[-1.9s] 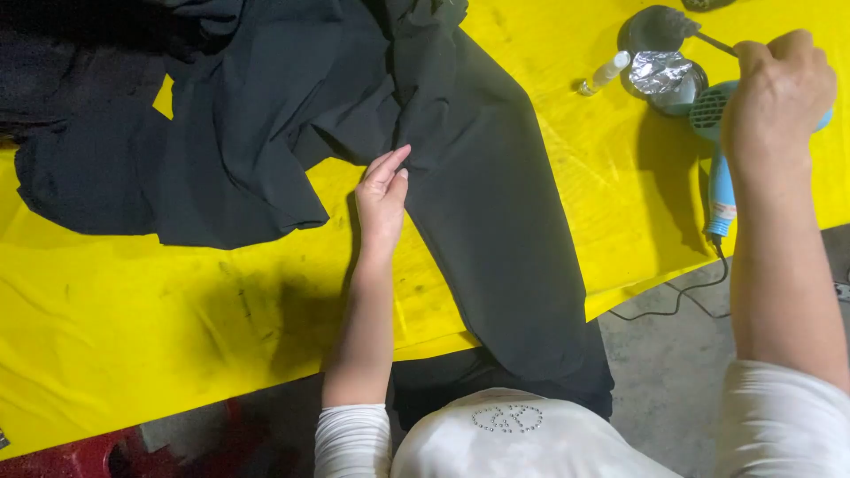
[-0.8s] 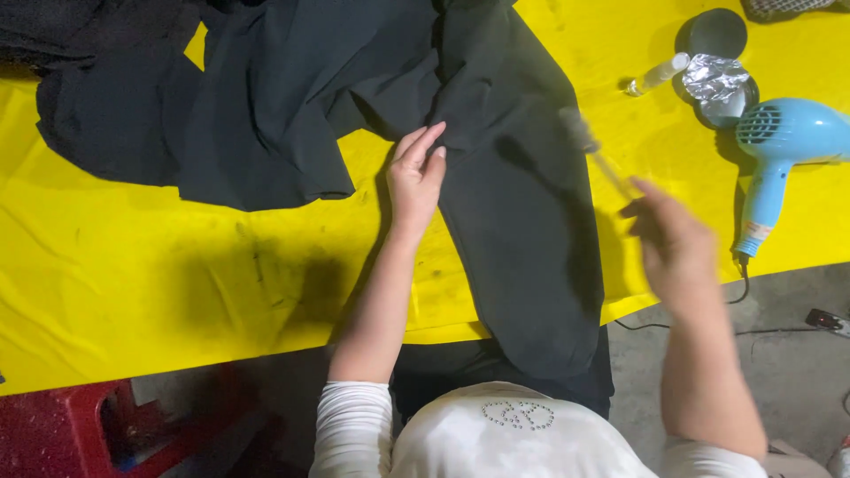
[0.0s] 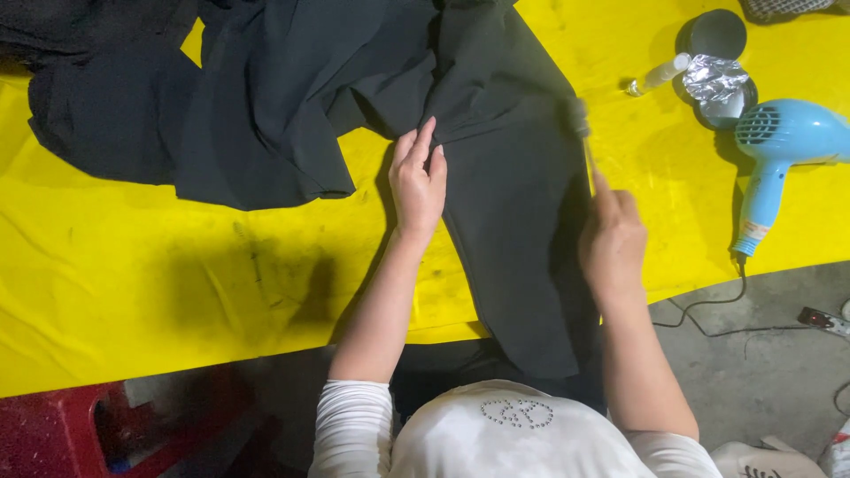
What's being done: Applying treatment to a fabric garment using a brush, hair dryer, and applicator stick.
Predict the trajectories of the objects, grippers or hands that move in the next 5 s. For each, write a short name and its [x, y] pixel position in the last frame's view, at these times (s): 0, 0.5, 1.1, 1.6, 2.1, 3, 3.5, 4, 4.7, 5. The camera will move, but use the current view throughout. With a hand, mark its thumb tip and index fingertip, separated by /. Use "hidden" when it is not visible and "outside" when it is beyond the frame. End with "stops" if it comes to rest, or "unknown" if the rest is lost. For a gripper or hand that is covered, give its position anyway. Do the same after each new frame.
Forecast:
applicator stick with gray padded tip: [588, 153] [583, 141] [570, 174] [575, 172] [594, 149] [499, 217] [491, 194] [567, 168] [582, 167] [494, 206]
right hand: [603, 214]/[595, 175] [602, 203]/[595, 163] [588, 237]/[577, 203] [595, 234]/[580, 205] [615, 206]/[605, 171] [541, 264]/[521, 238] [535, 244]/[514, 219] [596, 224]/[582, 198] [612, 219]/[601, 194] [533, 258]/[513, 236]

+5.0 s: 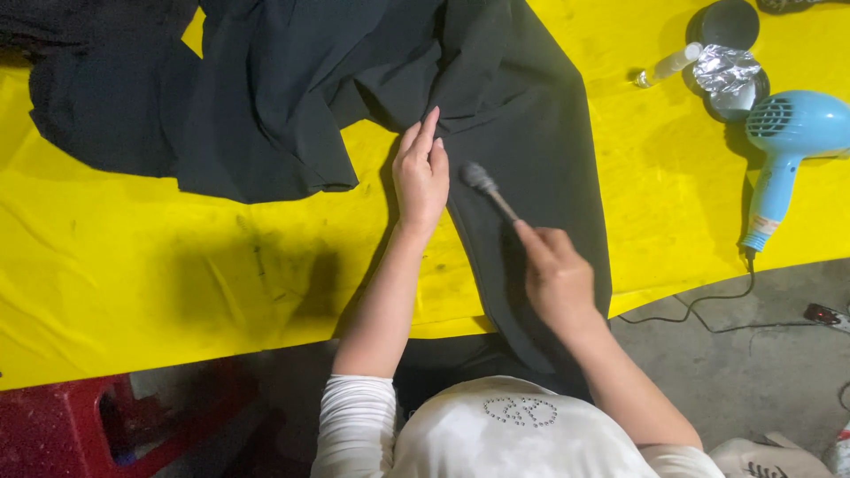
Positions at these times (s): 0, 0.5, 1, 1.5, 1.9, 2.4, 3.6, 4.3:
applicator stick with gray padded tip: [499, 200] [557, 161] [594, 145] [636, 149] [669, 144] [665, 134] stops
small clear spray bottle: [669, 65] [669, 65] [669, 65] [669, 65] [669, 65] [669, 65] [593, 158] [555, 118]
right hand: [537, 253]/[518, 230] [571, 226]/[559, 191] [600, 214]/[593, 173] [638, 211]/[632, 182] [654, 198]/[647, 177] [685, 132]/[714, 102] [567, 178]/[574, 176] [568, 133]/[548, 95]

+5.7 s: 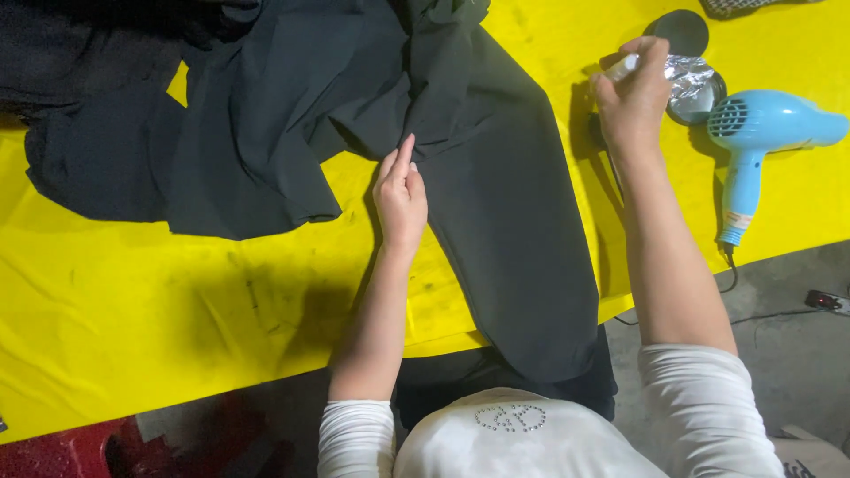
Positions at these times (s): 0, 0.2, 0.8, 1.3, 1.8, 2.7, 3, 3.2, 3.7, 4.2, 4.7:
applicator stick with gray padded tip: [611, 165] [611, 165] [611, 165] [611, 165] [611, 165] [611, 165] [611, 165] [611, 165] [611, 165] [631, 158] [777, 50]
light blue hair dryer: [757, 130] [757, 130] [763, 131] [648, 181] [507, 199] [567, 195] [616, 205] [740, 167] [795, 126] [819, 118] [819, 118]
right hand: [597, 76]/[626, 50] [597, 84]/[640, 40] [717, 185]/[760, 180] [637, 269]/[630, 227] [528, 258]/[527, 224] [580, 244]/[578, 211] [597, 231]/[612, 197] [685, 211]/[728, 189] [733, 169]/[770, 172] [612, 194]/[627, 191] [777, 112]/[771, 91]

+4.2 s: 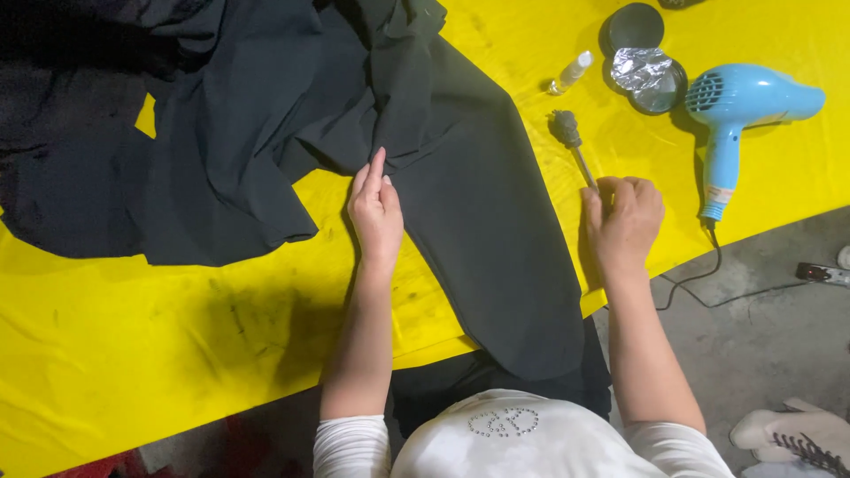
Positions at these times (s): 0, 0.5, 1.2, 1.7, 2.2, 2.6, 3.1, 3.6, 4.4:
applicator stick with gray padded tip: [580, 162] [707, 45] [676, 40] [670, 54] [661, 105] [449, 230] [517, 170] [496, 171] [497, 206]
right hand: [585, 190]/[599, 186] [735, 97]/[727, 77] [718, 64]/[712, 53] [715, 88]/[708, 68] [704, 131]/[695, 130] [498, 259]/[488, 236] [563, 215]/[549, 186] [537, 212]/[518, 184] [543, 245]/[525, 217]

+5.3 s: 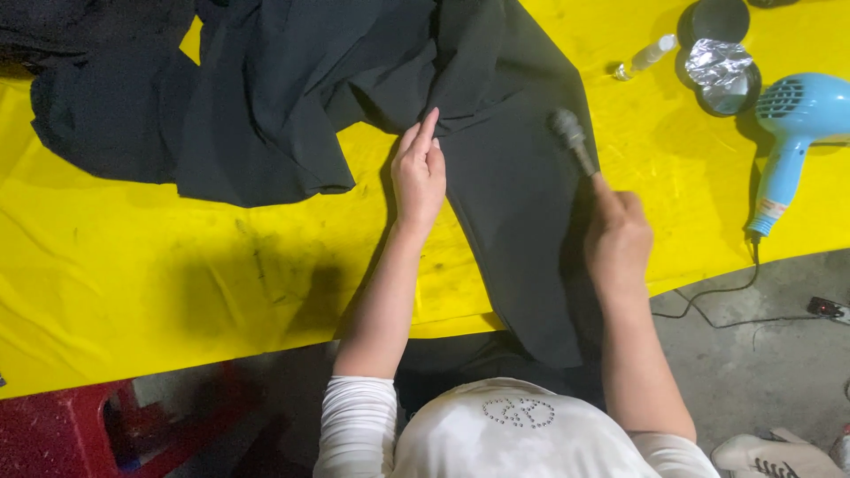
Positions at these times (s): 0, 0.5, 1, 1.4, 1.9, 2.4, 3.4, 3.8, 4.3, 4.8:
applicator stick with gray padded tip: [582, 155] [570, 143] [554, 186] [578, 171] [603, 133] [500, 198] [564, 152] [549, 149] [552, 177] [560, 183]
right hand: [605, 210]/[594, 183] [593, 198]/[581, 166] [586, 232]/[570, 208] [609, 218]/[594, 194] [629, 186]/[617, 155] [541, 246]/[522, 222] [585, 222]/[573, 180] [572, 213]/[561, 175] [580, 236]/[564, 205] [586, 237]/[568, 208]

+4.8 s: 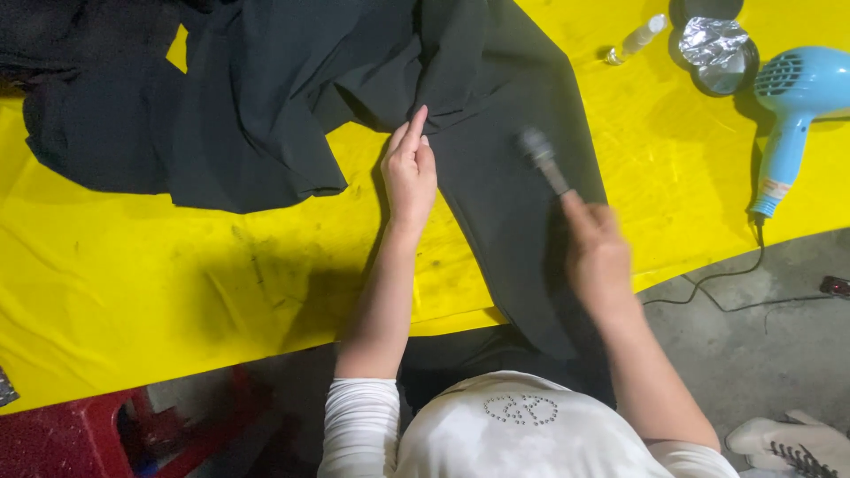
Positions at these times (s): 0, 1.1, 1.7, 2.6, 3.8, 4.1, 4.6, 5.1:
applicator stick with gray padded tip: [552, 174] [601, 151] [609, 159] [636, 153] [608, 123] [608, 123] hidden hidden
small clear spray bottle: [637, 39] [637, 39] [637, 39] [637, 39] [543, 146] [529, 145] [580, 68] [531, 119]
right hand: [581, 228]/[561, 199] [622, 201]/[612, 180] [624, 207]/[616, 189] [640, 205]/[644, 180] [541, 166]/[533, 139] [513, 165]/[497, 126] [560, 78]/[568, 27] [513, 151]/[513, 98]

